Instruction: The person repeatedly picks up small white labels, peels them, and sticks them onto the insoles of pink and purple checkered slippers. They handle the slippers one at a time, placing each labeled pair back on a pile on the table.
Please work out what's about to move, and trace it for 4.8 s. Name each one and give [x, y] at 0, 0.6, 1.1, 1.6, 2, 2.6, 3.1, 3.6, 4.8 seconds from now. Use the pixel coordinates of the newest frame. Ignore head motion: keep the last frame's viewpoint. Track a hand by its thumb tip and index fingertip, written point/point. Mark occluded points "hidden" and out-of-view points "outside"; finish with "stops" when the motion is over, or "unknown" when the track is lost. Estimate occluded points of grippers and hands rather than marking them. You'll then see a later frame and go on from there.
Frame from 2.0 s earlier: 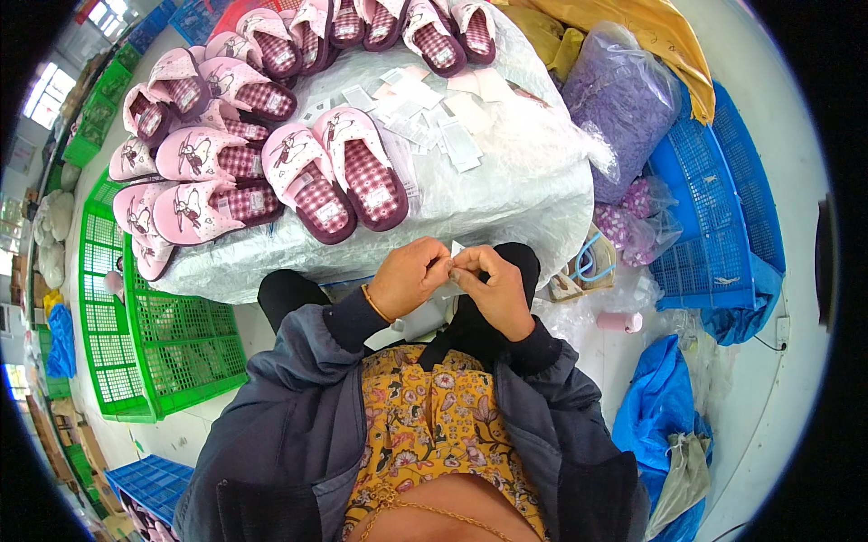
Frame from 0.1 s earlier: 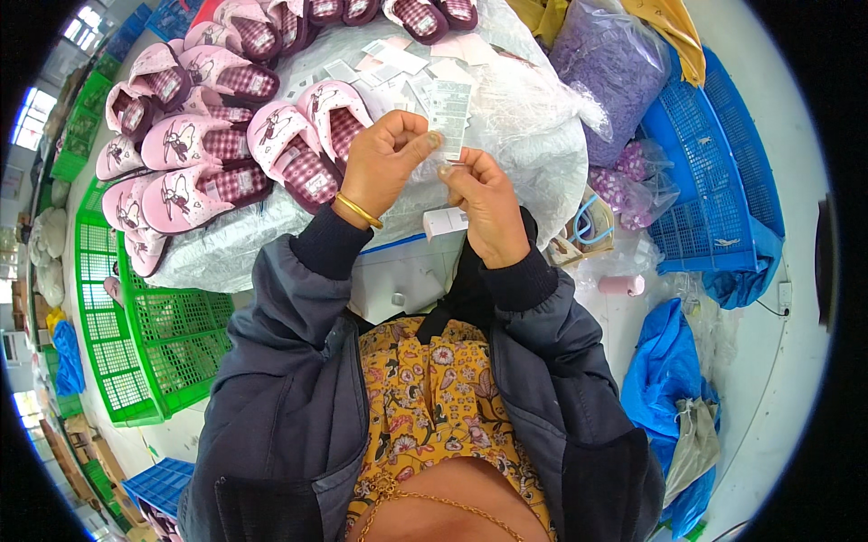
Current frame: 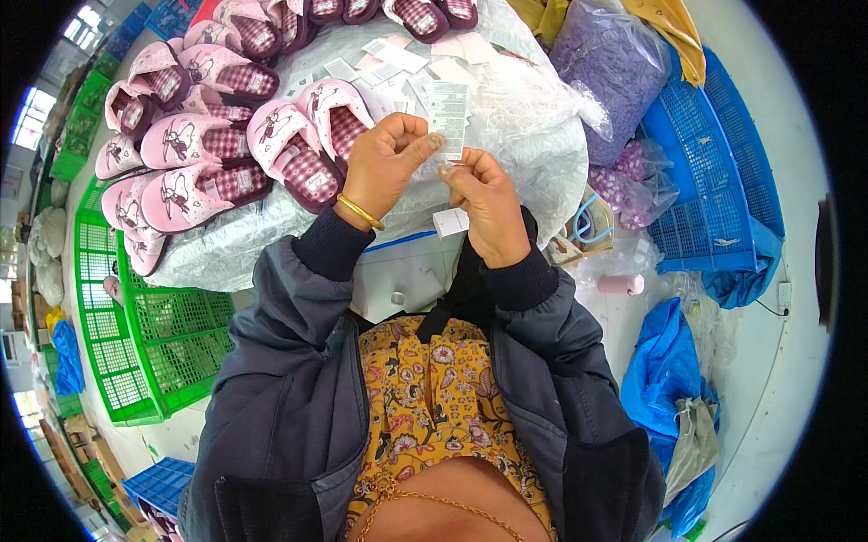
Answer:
bunch of white paper tags: [448, 122] [439, 165] [449, 218] [447, 218] [449, 226] [440, 247] [424, 241] [427, 231] [421, 234]
pink slipper with checkered insole: [293, 154] [293, 154] [293, 154] [293, 154] [293, 154] [293, 154] [293, 154] [307, 152] [357, 120]
pink slipper with checkered insole: [340, 125] [340, 125] [340, 125] [340, 125] [340, 125] [340, 125] [340, 125] [360, 118] [432, 116]
left hand: [435, 140]/[430, 136] [432, 152]/[425, 138] [430, 179]/[436, 177] [433, 184]/[438, 185] [430, 199]/[435, 185] [434, 215]/[430, 216] [386, 184]/[394, 170] [325, 121]/[331, 108] [293, 126]/[283, 114]
right hand: [443, 173]/[449, 162] [446, 189]/[449, 161] [450, 185]/[451, 167] [451, 190]/[453, 171] [457, 196]/[454, 182] [441, 232]/[443, 221] [437, 220]/[437, 214] [447, 219]/[446, 212] [443, 229]/[444, 224]

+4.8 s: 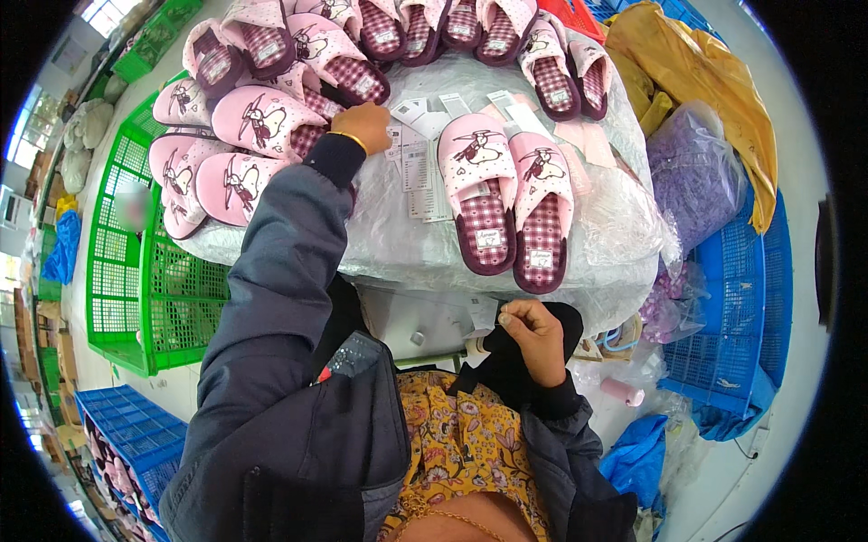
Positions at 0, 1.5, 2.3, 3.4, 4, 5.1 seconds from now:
bunch of white paper tags: [481, 313] [457, 331] [455, 334] [502, 306] stops
left hand: [385, 143]/[378, 126] [457, 285]/[454, 274] [477, 295]/[479, 287] [505, 195]/[516, 195] [509, 197]/[520, 196] [513, 199]/[520, 193]
right hand: [504, 316]/[506, 311] [470, 286]/[477, 269] [483, 312]/[483, 307] [521, 222]/[534, 215] [514, 217]/[529, 216] [515, 213]/[531, 202]

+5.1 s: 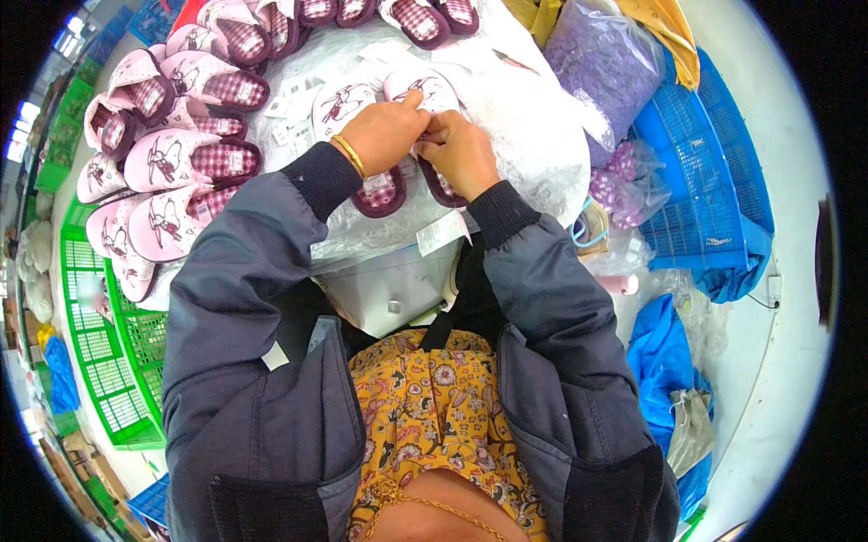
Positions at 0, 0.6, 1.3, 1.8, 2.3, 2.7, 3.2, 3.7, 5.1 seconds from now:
bunch of white paper tags: [442, 233] [433, 227] [447, 246] [458, 245] [452, 244] [451, 234] [451, 231] [455, 238] [426, 189]
left hand: [409, 133]/[415, 125] [393, 123]/[403, 107] [375, 147]/[386, 124] [379, 148]/[389, 125] [381, 132]/[388, 127] [371, 122]/[375, 116] [369, 119]/[369, 112] [370, 121]/[371, 113] [406, 136]/[415, 134]
right hand: [418, 146]/[431, 130] [417, 132]/[418, 130] [402, 152]/[408, 133] [402, 147]/[410, 127] [400, 139]/[410, 122] [416, 152]/[427, 135] [455, 217]/[473, 191] [455, 212]/[460, 197] [433, 145]/[438, 137]

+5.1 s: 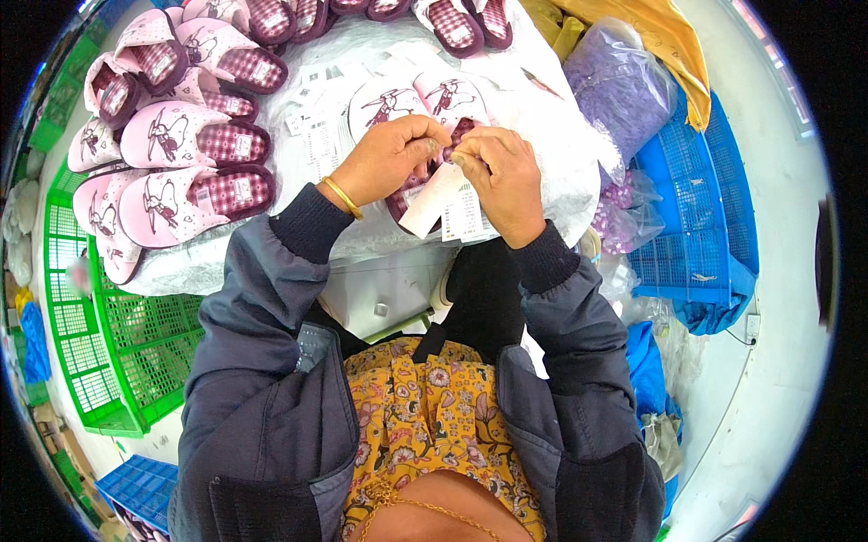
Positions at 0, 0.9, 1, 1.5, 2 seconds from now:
left hand: [432, 146]/[442, 145] [433, 162]/[443, 150] stops

